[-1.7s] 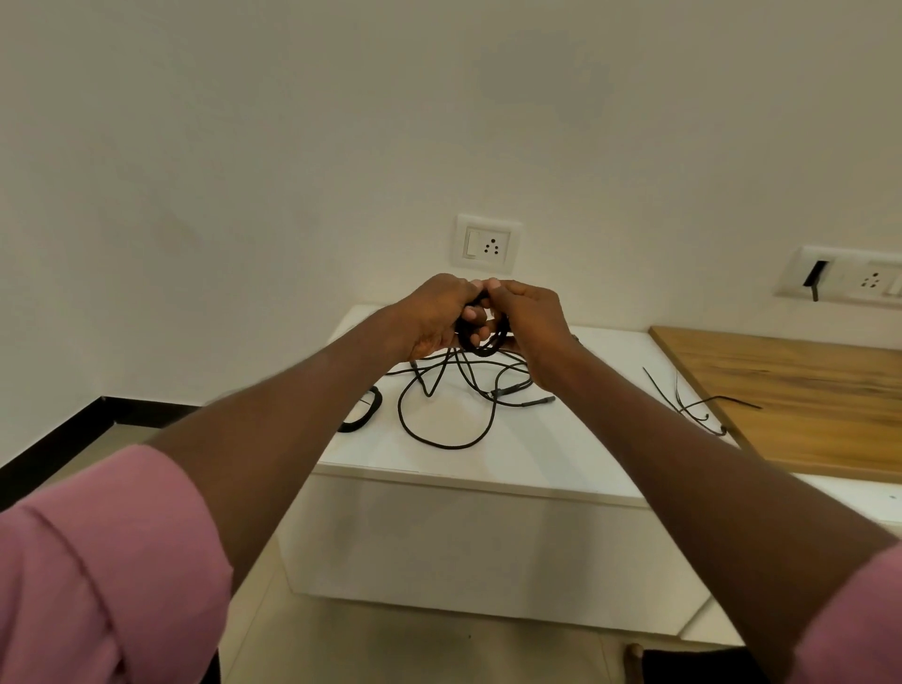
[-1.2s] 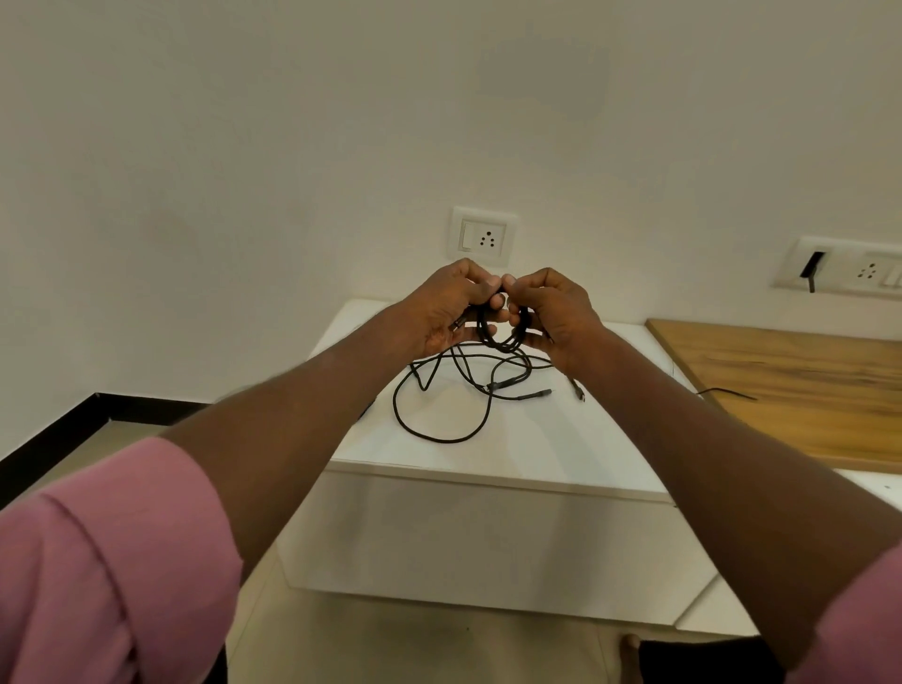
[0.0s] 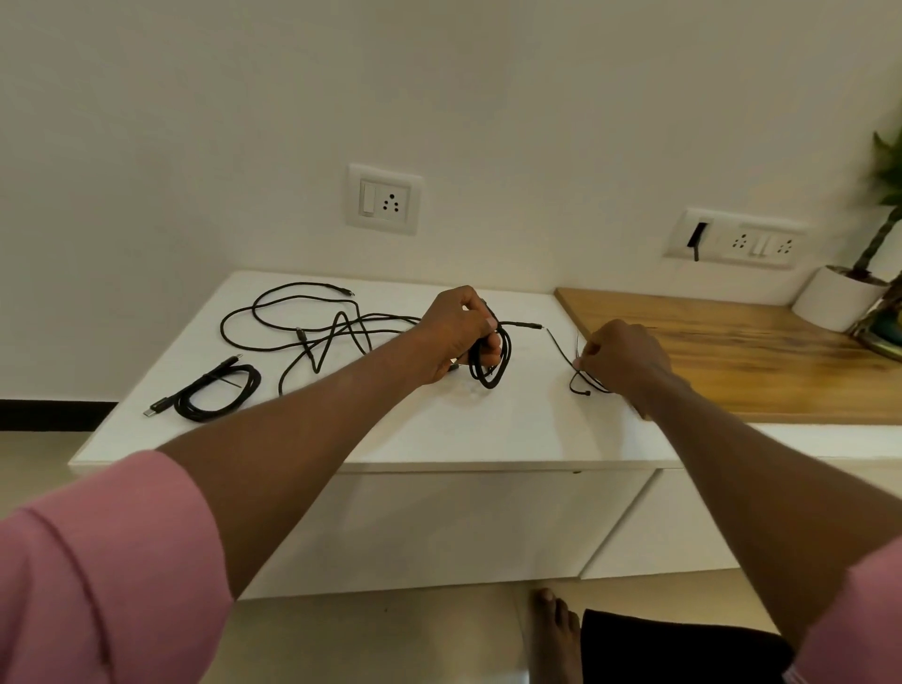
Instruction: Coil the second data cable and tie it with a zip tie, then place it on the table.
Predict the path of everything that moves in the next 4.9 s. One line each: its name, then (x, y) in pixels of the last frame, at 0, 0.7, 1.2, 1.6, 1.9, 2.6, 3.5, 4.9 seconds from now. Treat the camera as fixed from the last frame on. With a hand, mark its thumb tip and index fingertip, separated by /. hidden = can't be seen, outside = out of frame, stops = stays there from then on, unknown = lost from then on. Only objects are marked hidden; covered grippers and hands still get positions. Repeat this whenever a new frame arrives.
black data cable: (489, 354) (481, 353) (479, 354) (433, 309) (396, 288) (409, 295) (383, 313) (398, 327)
black zip tie: hidden (591, 370) (574, 361) (515, 281) (448, 298) (399, 263) (405, 267) (424, 269)
left hand: (484, 329)/(483, 326) (480, 327)/(477, 323) (476, 327)/(474, 323) (423, 287)/(424, 281) (384, 268)/(381, 261) (404, 275)/(400, 265) (377, 250)/(396, 275) (416, 273)/(422, 282)
right hand: (581, 367)/(589, 367) (568, 344)/(594, 365) (580, 360)/(591, 359) (520, 312)/(515, 297) (485, 315)/(481, 319) (429, 289)/(425, 293) (435, 255)/(422, 262) (446, 278)/(434, 283)

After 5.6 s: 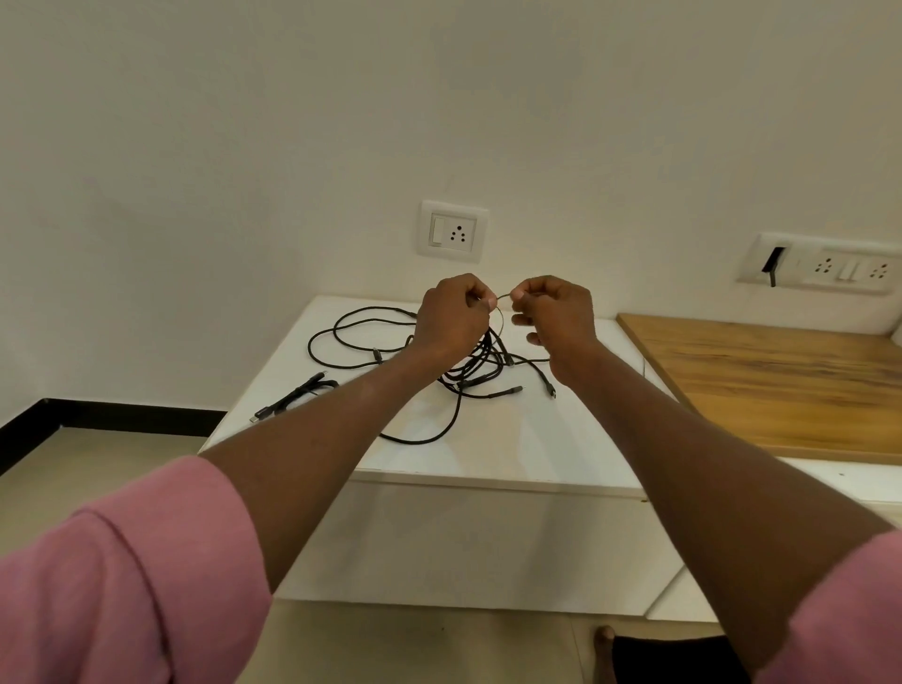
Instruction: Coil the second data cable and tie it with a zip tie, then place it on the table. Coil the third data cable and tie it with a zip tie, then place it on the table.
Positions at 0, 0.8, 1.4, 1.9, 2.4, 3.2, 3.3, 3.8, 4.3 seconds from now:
black data cable: (471, 353) (484, 360) (473, 340) (460, 328) (384, 345) (341, 411) (357, 410) stops
black data cable: (428, 423) (428, 423) (428, 423) (428, 423) (428, 423) (428, 423) (463, 384) (442, 366) (482, 289)
black zip tie: (500, 299) (527, 307) (522, 313) (503, 301) (447, 321) (399, 450) stops
left hand: (484, 298)/(487, 304) (488, 338)/(500, 335) (478, 310)/(478, 308) (458, 298)/(451, 280) (370, 326)/(379, 313) (349, 389)/(350, 375) (358, 384)/(356, 371) (443, 320)/(432, 344) (455, 276)/(450, 293)
right hand: (523, 296)/(520, 292) (577, 272)/(574, 273) (494, 321)/(488, 331) (483, 308)/(475, 326) (400, 337)/(396, 337) (419, 403)/(399, 381) (442, 391)/(419, 374) (437, 346)/(446, 326) (485, 298)/(477, 277)

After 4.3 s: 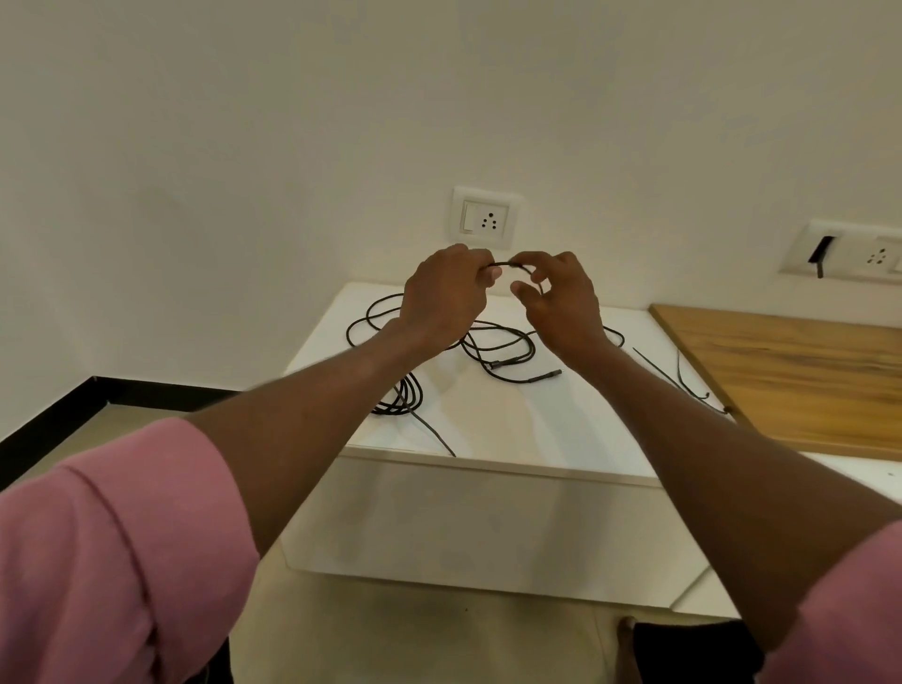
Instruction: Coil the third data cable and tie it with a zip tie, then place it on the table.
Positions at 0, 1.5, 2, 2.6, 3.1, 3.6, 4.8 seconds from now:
black data cable: (524, 274) (505, 243) (458, 245) (540, 277) (497, 251) (475, 285) (509, 261)
left hand: (490, 263)/(484, 279) (505, 295)/(507, 309) (458, 256)/(449, 291) (515, 271)/(520, 307) (442, 232)/(457, 232) (480, 250)/(497, 266) (498, 251)/(529, 256)
right hand: (520, 284)/(512, 263) (536, 257)/(529, 266) (532, 298)/(521, 315) (559, 259)/(582, 282) (533, 300)/(526, 306) (476, 303)/(470, 306) (524, 277)/(507, 295)

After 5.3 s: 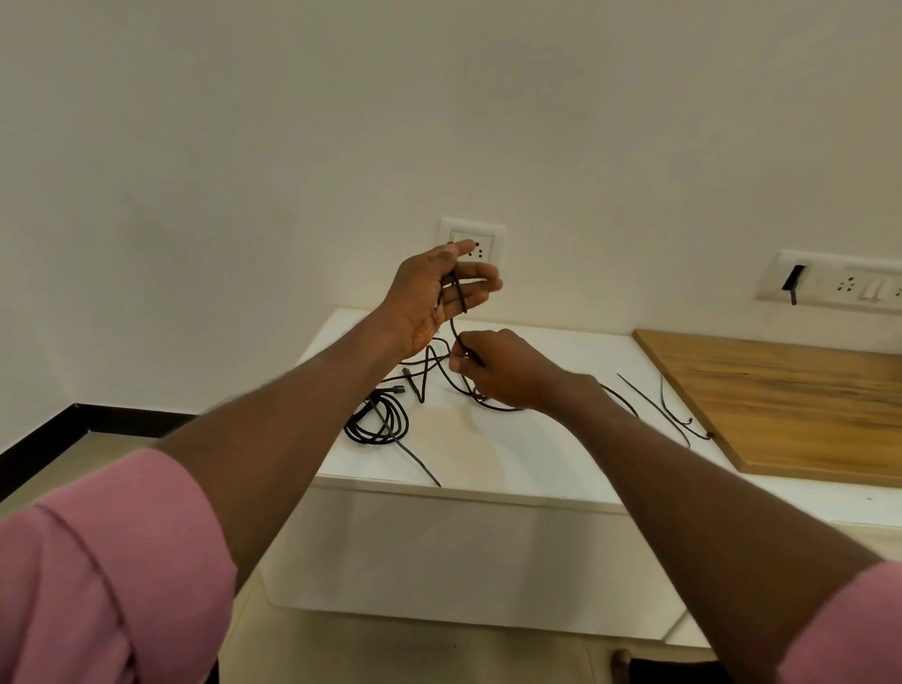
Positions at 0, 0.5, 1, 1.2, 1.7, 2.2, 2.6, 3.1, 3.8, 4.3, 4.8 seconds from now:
black data cable: (455, 302) (454, 313) (475, 307) (467, 299) (451, 310) (479, 312) (450, 303) (461, 331) (479, 334) (522, 363) (558, 383)
left hand: (458, 253)/(476, 254) (454, 299)/(473, 325) (480, 277)/(507, 292) (475, 268)/(499, 275) (461, 285)/(478, 295) (487, 274)/(515, 297) (452, 253)/(476, 269) (477, 304)/(485, 323) (477, 293)/(486, 313) (512, 344)/(519, 339) (552, 367)/(557, 362)
right hand: (454, 358)/(461, 369) (488, 292)/(492, 305) (508, 301)/(506, 332) (489, 325)/(489, 353) (460, 317)/(475, 336) (518, 277)/(517, 316) (457, 358)/(465, 382) (476, 316)/(485, 325) (490, 299)/(492, 301) (543, 318)/(539, 340) (693, 411)/(685, 408)

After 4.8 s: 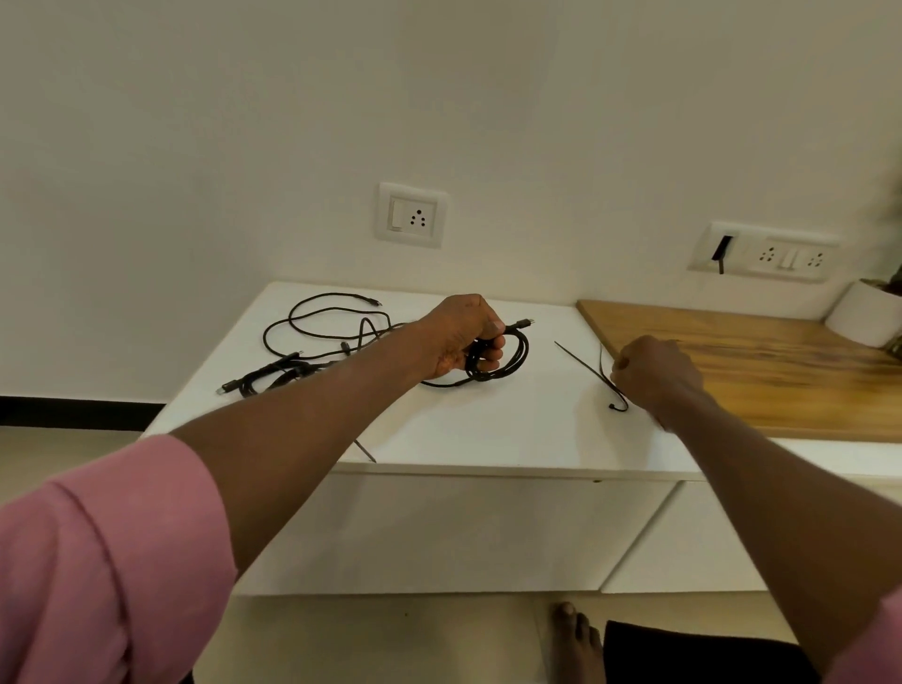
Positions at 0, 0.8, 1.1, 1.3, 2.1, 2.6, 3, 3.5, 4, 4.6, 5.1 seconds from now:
black data cable: (496, 353) (476, 349) (464, 344) (455, 333) (446, 311) (437, 315) (434, 314) (413, 318) (424, 322) stops
black zip tie: (592, 372) (540, 366) (533, 366) (521, 359) (459, 314) (452, 313) (439, 309) (429, 278) (441, 283) (439, 277) (436, 276)
left hand: (490, 336)/(495, 331) (471, 330)/(475, 325) (461, 324)/(465, 321) (450, 315)/(455, 311) (441, 300)/(436, 294) (428, 293)/(437, 298) (420, 291)/(429, 290) (406, 283)/(408, 283) (424, 286)/(429, 288) (435, 283)/(440, 286) (433, 282)/(436, 285)
right hand: (626, 376)/(619, 373) (561, 369)/(569, 368) (558, 369)/(562, 372) (524, 346)/(523, 354) (459, 310)/(450, 312) (454, 306)/(447, 310) (449, 309)/(442, 309) (475, 247)/(449, 260) (450, 278)/(452, 281) (452, 283)/(448, 288) (457, 276)/(446, 279)

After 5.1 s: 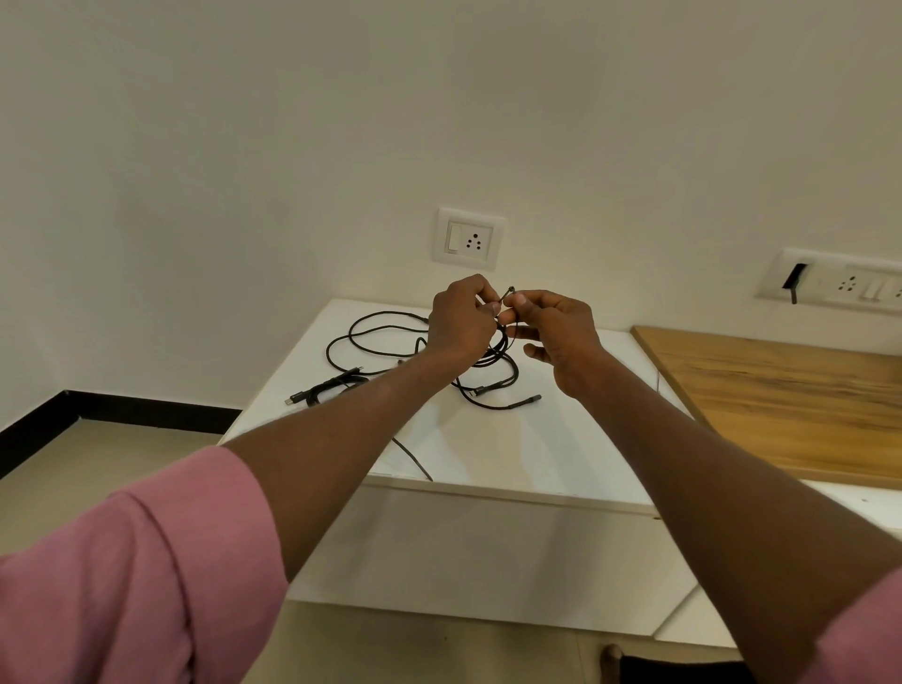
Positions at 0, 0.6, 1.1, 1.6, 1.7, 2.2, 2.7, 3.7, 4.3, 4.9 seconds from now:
black data cable: (488, 344) (492, 342) (495, 348) (474, 335) (474, 338) (487, 330) (489, 328) (475, 327) (457, 315) (468, 317)
black zip tie: (505, 303) (504, 305) (511, 307) (510, 293) (517, 306) (516, 315) (515, 313) (499, 318) (479, 310) (506, 352)
left hand: (492, 306)/(495, 308) (492, 307)/(497, 310) (503, 310)/(504, 310) (468, 306)/(477, 305) (467, 310)/(479, 310) (483, 317)/(500, 308) (492, 318)/(495, 305) (480, 313)/(480, 295) (463, 309)/(457, 288) (462, 312)/(471, 299)
right hand: (517, 301)/(505, 303) (509, 309)/(505, 313) (519, 304)/(513, 301) (576, 281)/(567, 271) (566, 293)/(556, 282) (508, 317)/(510, 324) (515, 315)/(508, 313) (507, 319)/(494, 328) (487, 318)/(476, 330) (499, 317)/(495, 327)

